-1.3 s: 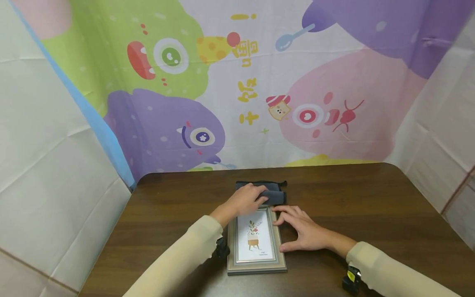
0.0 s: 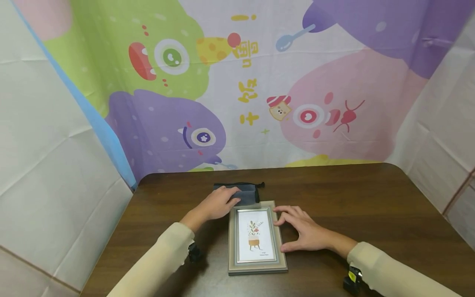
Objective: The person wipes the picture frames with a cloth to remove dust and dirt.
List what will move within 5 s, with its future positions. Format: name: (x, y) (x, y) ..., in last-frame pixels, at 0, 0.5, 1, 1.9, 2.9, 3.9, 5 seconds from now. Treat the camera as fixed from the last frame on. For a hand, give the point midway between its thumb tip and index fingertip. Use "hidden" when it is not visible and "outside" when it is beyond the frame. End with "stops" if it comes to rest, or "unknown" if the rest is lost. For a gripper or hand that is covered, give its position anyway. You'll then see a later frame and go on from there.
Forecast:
dark blue-gray cloth: (239, 195) (239, 194) (233, 193) (224, 204) (219, 223) (214, 261) (219, 225)
left hand: (239, 194) (238, 192) (231, 186) (222, 196) (222, 217) (219, 256) (222, 213)

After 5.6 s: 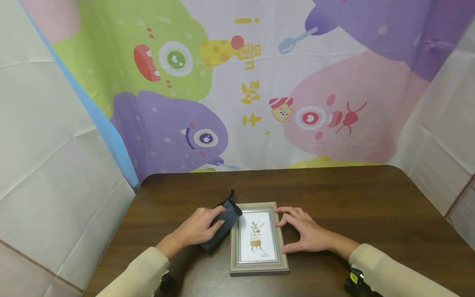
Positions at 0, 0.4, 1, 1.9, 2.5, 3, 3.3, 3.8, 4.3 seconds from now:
dark blue-gray cloth: (222, 224) (219, 239) (219, 260) (221, 241) (223, 221) (226, 198) (235, 190) (250, 178) (254, 171)
left hand: (224, 214) (224, 228) (223, 253) (226, 229) (225, 208) (224, 186) (233, 178) (246, 167) (253, 161)

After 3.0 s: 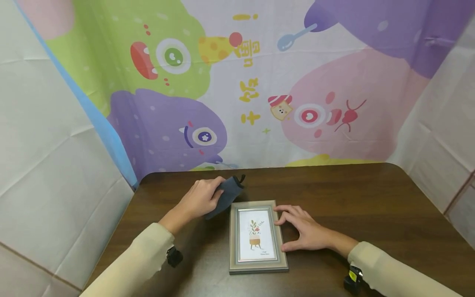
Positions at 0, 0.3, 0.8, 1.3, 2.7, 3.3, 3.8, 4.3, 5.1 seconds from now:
dark blue-gray cloth: (225, 197) (234, 189) (249, 177) (253, 169) (255, 185) stops
left hand: (223, 185) (232, 177) (245, 165) (252, 160) (259, 190) (254, 188) (236, 194) (225, 208) (232, 229)
right hand: (274, 233) (274, 233) (274, 233) (274, 233) (273, 232) (275, 227) (276, 222) (273, 214) (261, 202)

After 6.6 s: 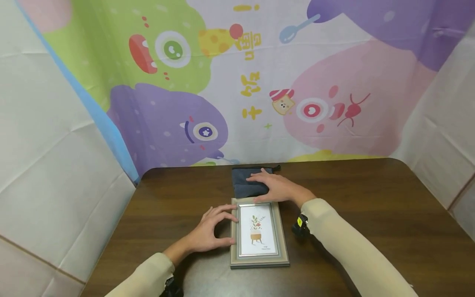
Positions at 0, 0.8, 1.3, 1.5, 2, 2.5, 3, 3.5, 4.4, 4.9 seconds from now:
dark blue-gray cloth: (252, 181) (252, 180) (254, 175) (258, 176) (274, 179) (284, 185) (279, 194) (279, 197) (284, 217) (288, 235)
right hand: (247, 188) (252, 177) (256, 171) (261, 171) (276, 171) (285, 178) (277, 195) (274, 205) (280, 228) (284, 248)

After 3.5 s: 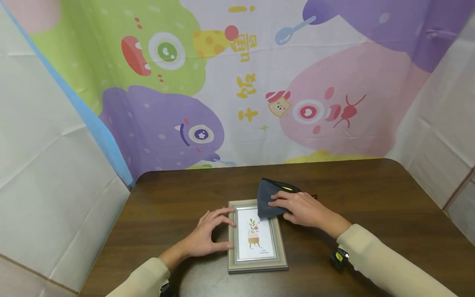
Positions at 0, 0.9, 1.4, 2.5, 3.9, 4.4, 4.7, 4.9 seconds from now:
dark blue-gray cloth: (276, 199) (282, 220) (286, 238) (281, 220) (278, 206) (282, 222) (285, 234) (285, 239)
right hand: (272, 207) (278, 231) (282, 251) (276, 230) (274, 216) (278, 233) (281, 246) (282, 251)

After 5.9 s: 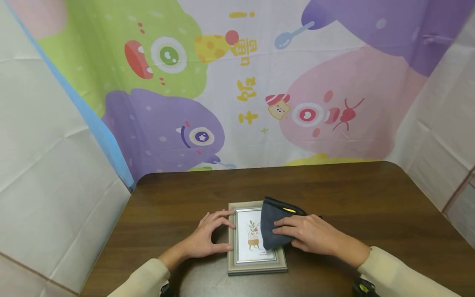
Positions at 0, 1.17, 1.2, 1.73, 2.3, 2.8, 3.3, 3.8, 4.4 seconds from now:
dark blue-gray cloth: (281, 222) (280, 195) (280, 195) (280, 202) (281, 205) (285, 218) (291, 235) (291, 239) (287, 224)
right hand: (278, 231) (280, 191) (279, 192) (275, 193) (276, 197) (279, 210) (282, 227) (283, 230) (281, 215)

